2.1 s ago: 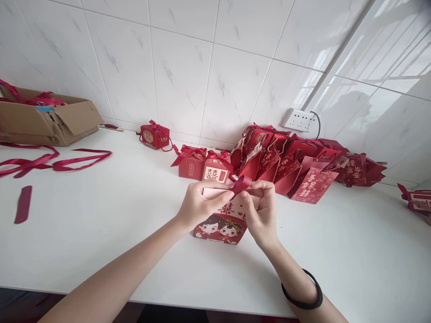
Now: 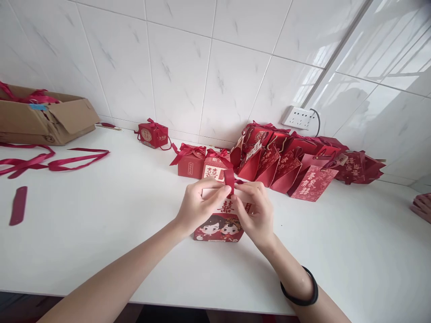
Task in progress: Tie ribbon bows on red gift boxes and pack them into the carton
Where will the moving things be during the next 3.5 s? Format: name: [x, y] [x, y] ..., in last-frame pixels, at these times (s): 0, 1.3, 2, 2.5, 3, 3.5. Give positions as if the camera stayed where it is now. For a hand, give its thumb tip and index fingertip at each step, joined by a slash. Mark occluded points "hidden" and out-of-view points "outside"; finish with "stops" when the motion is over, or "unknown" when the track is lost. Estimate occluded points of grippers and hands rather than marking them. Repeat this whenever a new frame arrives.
left hand: [229, 188]/[228, 197] [230, 193]/[227, 192] [229, 192]/[228, 198] [226, 192]/[227, 189] [227, 193]/[229, 190] [230, 196]/[229, 190]

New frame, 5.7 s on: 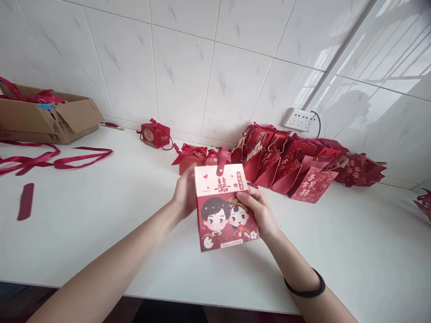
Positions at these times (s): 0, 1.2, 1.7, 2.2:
red gift box with cartoon couple and strap handle: [226, 207] [219, 210] [224, 211] [232, 231]
right hand: [235, 194]/[231, 196] [230, 198]/[223, 203] [239, 186]/[230, 197] [235, 196]/[230, 203]

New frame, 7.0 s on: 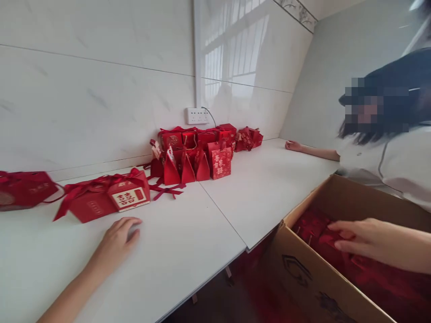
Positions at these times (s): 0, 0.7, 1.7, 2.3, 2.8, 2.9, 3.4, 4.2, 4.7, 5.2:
red gift box with cream label and ribbon bow: [128, 191] [130, 196] [132, 216] [138, 214] [131, 220] [128, 221] [125, 221] [119, 224] [123, 222] [124, 223]
left hand: [136, 228]/[140, 224] [117, 225]/[126, 220] [127, 222]/[118, 209] [129, 227]/[124, 225] [122, 220]/[113, 232] [115, 221]/[108, 232] [113, 225]/[116, 221] [109, 228]/[95, 247] [110, 227]/[103, 238] [111, 224]/[102, 238]
right hand: [324, 222]/[330, 214] [138, 202]/[141, 167] [144, 229]/[138, 197] [150, 202]/[157, 206] [144, 206]/[155, 211] [145, 205]/[157, 210] [141, 210]/[151, 210] [143, 218]/[140, 221] [148, 217]/[143, 219] [147, 220]/[144, 224]

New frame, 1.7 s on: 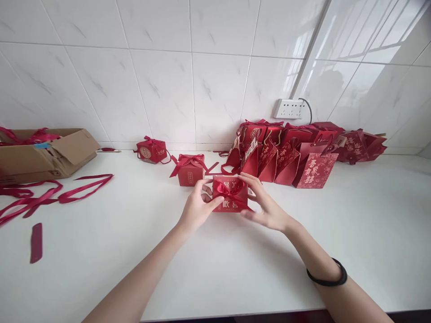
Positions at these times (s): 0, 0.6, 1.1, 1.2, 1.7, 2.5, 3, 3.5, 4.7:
left hand: [222, 196]/[213, 182] [224, 201]/[217, 198] [223, 193]/[214, 200] [218, 192]/[211, 199] [216, 194]/[217, 192] [214, 196]/[204, 207] [214, 195]/[208, 202] stops
right hand: [238, 210]/[236, 177] [246, 186]/[249, 192] [240, 188]/[248, 196] [242, 187]/[249, 196] [241, 191]/[246, 194] [240, 199]/[236, 201] [241, 199]/[237, 199] [239, 202]/[237, 204] [236, 205]/[246, 209]

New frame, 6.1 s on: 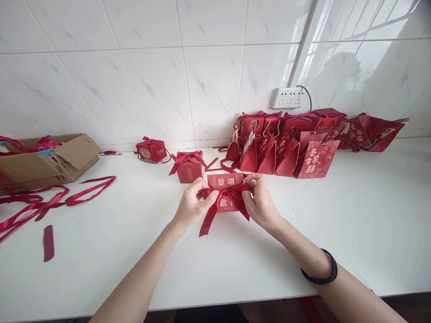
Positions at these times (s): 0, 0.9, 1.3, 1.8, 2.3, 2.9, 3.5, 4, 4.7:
right hand: [244, 192]/[246, 184] [240, 184]/[245, 191] [238, 182]/[243, 191] [243, 189]/[246, 181] [222, 205]/[229, 213] [247, 177]/[247, 188] [236, 182]/[242, 193] [241, 180]/[242, 183] [239, 181]/[245, 191]

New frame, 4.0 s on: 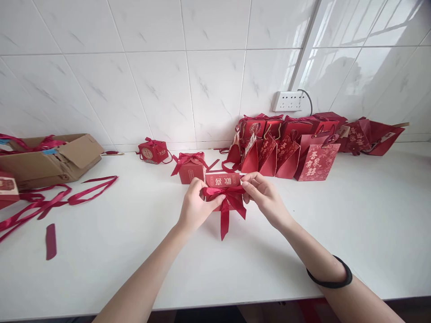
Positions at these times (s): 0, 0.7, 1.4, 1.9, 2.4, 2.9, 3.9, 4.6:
left hand: [221, 195]/[206, 197] [222, 196]/[206, 197] [215, 186]/[205, 197] [214, 188]/[207, 200] [220, 190]/[205, 198] [224, 192]/[208, 199] [223, 197]/[210, 191] [228, 195]/[216, 175]
right hand: [243, 182]/[243, 185] [241, 182]/[246, 193] [245, 178]/[248, 193] [246, 177]/[248, 191] [242, 179]/[245, 194] [243, 179]/[246, 193] [230, 214]/[238, 167] [230, 204]/[237, 169]

